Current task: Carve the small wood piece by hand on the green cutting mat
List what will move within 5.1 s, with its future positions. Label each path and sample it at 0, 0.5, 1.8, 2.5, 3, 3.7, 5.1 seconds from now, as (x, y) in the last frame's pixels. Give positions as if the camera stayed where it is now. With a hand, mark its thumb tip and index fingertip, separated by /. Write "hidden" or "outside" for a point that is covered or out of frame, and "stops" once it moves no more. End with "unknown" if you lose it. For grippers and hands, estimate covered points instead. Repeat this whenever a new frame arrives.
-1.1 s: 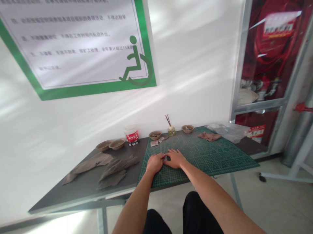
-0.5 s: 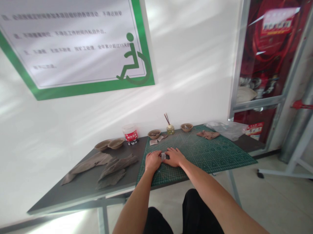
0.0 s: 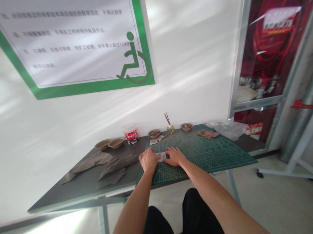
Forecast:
small worn gray sandpaper square: (161, 157) (161, 157) (159, 155) (162, 147) (161, 147) (164, 149) (164, 150)
left hand: (153, 153)/(152, 149) (148, 157)/(147, 157) stops

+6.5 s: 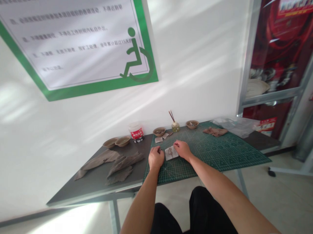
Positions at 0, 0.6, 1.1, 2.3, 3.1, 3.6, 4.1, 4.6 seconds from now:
small worn gray sandpaper square: (171, 153) (171, 156) (171, 156) (171, 157) (170, 159) (170, 163) (171, 159) (172, 156)
small dark wood piece: (159, 150) (162, 150) (169, 149) (168, 156) (169, 154) (168, 154) (172, 153) (173, 152)
left hand: (160, 151)/(161, 147) (163, 151)/(164, 147) (167, 154)/(170, 149) (164, 155)/(165, 148) (165, 155)/(168, 155) (165, 156)/(168, 155) (167, 156)/(169, 155) (171, 158)/(173, 155)
right hand: (175, 145)/(173, 146) (173, 149)/(172, 149) (173, 149)/(171, 149) (174, 148)/(171, 147) (170, 157)/(168, 156) (172, 160)/(169, 160) (171, 155)/(171, 154) (173, 154)/(172, 153)

